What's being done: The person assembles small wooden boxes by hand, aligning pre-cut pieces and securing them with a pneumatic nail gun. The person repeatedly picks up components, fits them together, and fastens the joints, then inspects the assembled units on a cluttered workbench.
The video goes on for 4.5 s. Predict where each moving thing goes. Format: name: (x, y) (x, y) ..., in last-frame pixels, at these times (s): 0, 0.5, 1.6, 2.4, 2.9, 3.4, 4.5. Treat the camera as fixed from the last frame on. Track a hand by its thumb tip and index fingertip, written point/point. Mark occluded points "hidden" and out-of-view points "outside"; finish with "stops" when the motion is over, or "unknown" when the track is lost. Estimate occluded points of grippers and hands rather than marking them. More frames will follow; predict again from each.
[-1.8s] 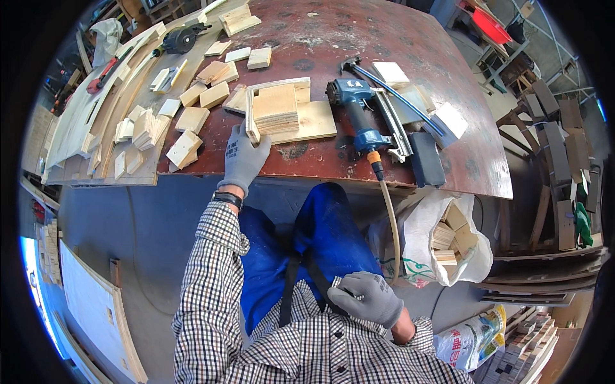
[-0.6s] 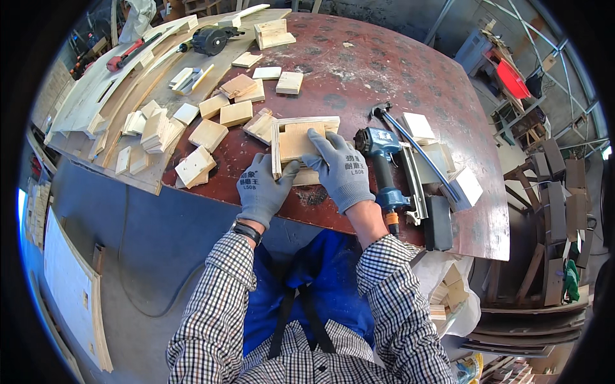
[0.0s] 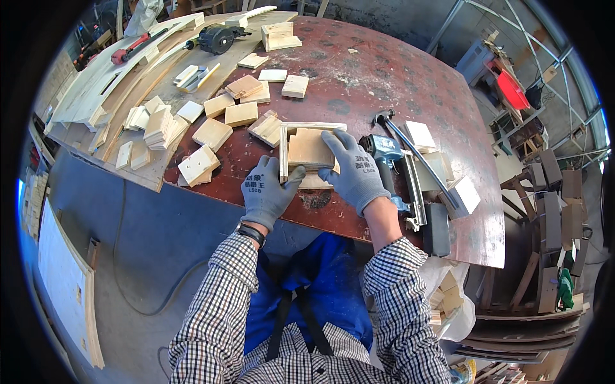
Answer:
tan plywood square with attached block: (311, 148) (343, 121) (311, 146) stops
right hand: (321, 169)/(326, 133) (361, 126)/(357, 122) (331, 140)/(335, 128) (337, 149)/(331, 137) (336, 150)/(332, 137) (314, 156)/(330, 137) (336, 154)/(334, 136)

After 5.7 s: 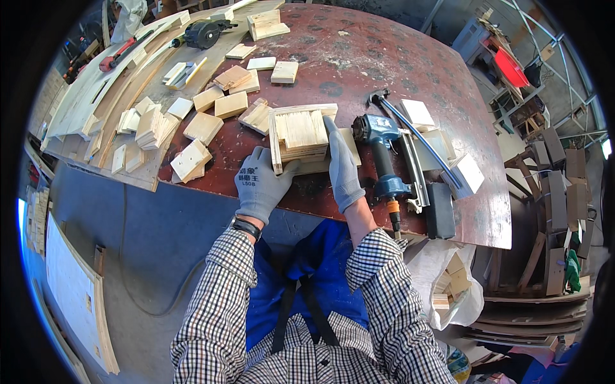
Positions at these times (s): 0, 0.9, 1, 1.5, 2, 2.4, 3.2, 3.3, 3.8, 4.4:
tan plywood square with attached block: (302, 130) (303, 131) (319, 126) (356, 90) (345, 101) (337, 107) (338, 110) (336, 110) (315, 126) (302, 129)
right hand: (332, 134)/(326, 118) (307, 156)/(319, 121) (320, 147)/(339, 120) (363, 117)/(370, 98) (352, 121)/(358, 106) (339, 129)/(352, 109) (339, 133)/(352, 112) (335, 135)/(352, 111) (321, 154)/(331, 120) (309, 151)/(317, 121)

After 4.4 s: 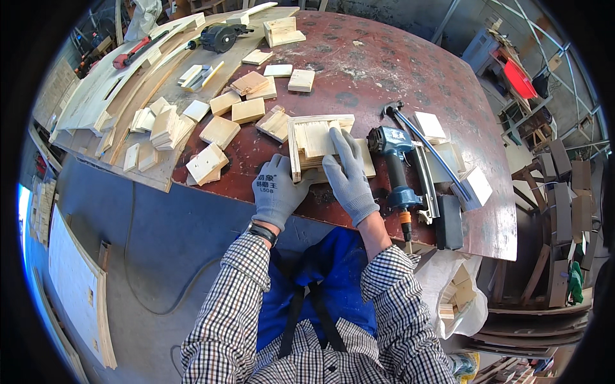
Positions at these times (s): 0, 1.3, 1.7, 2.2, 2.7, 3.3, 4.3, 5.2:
right hand: (327, 160)/(335, 131) (316, 169)/(346, 134) (318, 170)/(345, 133) unknown

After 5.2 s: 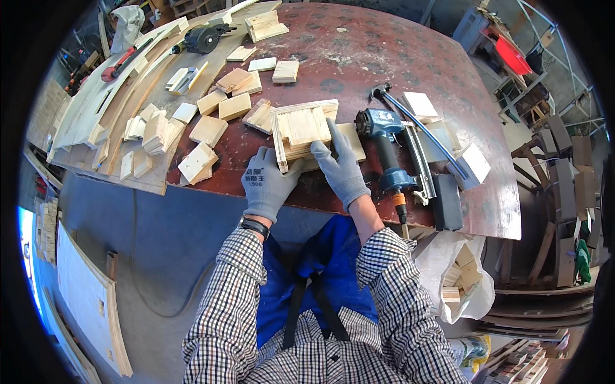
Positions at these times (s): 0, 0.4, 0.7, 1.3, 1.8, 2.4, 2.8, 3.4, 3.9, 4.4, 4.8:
wooden corner frame with stacked blocks: (306, 138) (306, 138) (307, 138) (307, 138) (305, 136) (301, 135) (304, 137) (309, 142) (307, 147) (302, 153) (308, 149)
tan plywood square with attached block: (305, 128) (305, 127) (305, 126) (305, 127) (302, 127) (298, 125) (304, 127) (343, 104) (315, 138) (302, 144) (302, 142)
left hand: (303, 161)/(281, 157) (302, 161)/(281, 156) (301, 161)/(281, 155) (299, 161)/(279, 154) (300, 161)/(279, 154) (297, 159)/(275, 152) (300, 160)/(280, 154) (301, 164)/(282, 159) (304, 170)/(287, 163) (299, 175)/(284, 162) (301, 197)/(254, 151)
right hand: (313, 143)/(328, 121) (314, 155)/(329, 119) (330, 163)/(329, 118) (329, 163)/(334, 120) (329, 160)/(333, 120) (321, 159)/(328, 121) (313, 156)/(326, 120) (366, 104)/(365, 99) (318, 127)/(338, 113) (309, 174)/(329, 138) (318, 180)/(350, 138)

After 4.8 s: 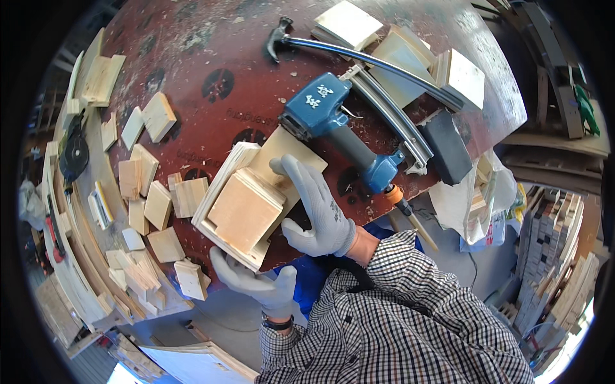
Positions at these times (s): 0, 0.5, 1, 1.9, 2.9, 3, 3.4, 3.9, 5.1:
tan plywood square with attached block: (244, 211) (242, 214) (244, 210) (243, 197) (253, 208) (254, 209) (252, 215) (252, 222) (248, 204)
left hand: (291, 266)/(215, 249) (253, 242)/(230, 219) (259, 241)/(235, 218) (252, 226)/(227, 189) (266, 231)/(239, 204) (268, 234)/(240, 206) (269, 239)/(237, 204) (270, 242)/(239, 208) (267, 229)/(238, 201)
right hand: (291, 225)/(289, 161) (272, 245)/(282, 165) (274, 242)/(275, 170) (296, 201)/(283, 151) (293, 213)/(275, 172) (292, 216)/(272, 178) (293, 220)/(272, 182) (282, 227)/(268, 191) (285, 215)/(263, 175)

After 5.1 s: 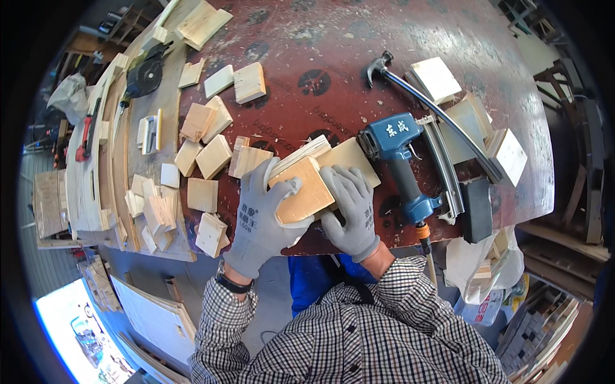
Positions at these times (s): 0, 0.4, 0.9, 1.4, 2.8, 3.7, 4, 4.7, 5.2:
tan plywood square with attached block: (301, 190) (305, 175) (307, 167) (307, 164) (313, 168) (304, 170) (307, 175) (302, 161) (311, 162)
blue pneumatic nail gun: (404, 165) (404, 165) (404, 147) (407, 130) (359, 168) (334, 211) (330, 207) (388, 225) (399, 144)
left hand: (306, 219)/(296, 183) (308, 201)/(294, 166) (312, 198)/(295, 160) (311, 194)/(296, 157) (312, 192)/(299, 160) (293, 163)/(295, 137) (287, 164)/(294, 153) (288, 168)/(285, 144) (313, 188)/(317, 142)
right hand: (327, 213)/(325, 172) (344, 193)/(341, 165) (379, 169)/(411, 143) (392, 152)/(405, 135) (350, 182)/(361, 174) (327, 231)/(346, 228) (333, 235)/(342, 224) (367, 247)/(375, 217) (385, 161)/(398, 129)

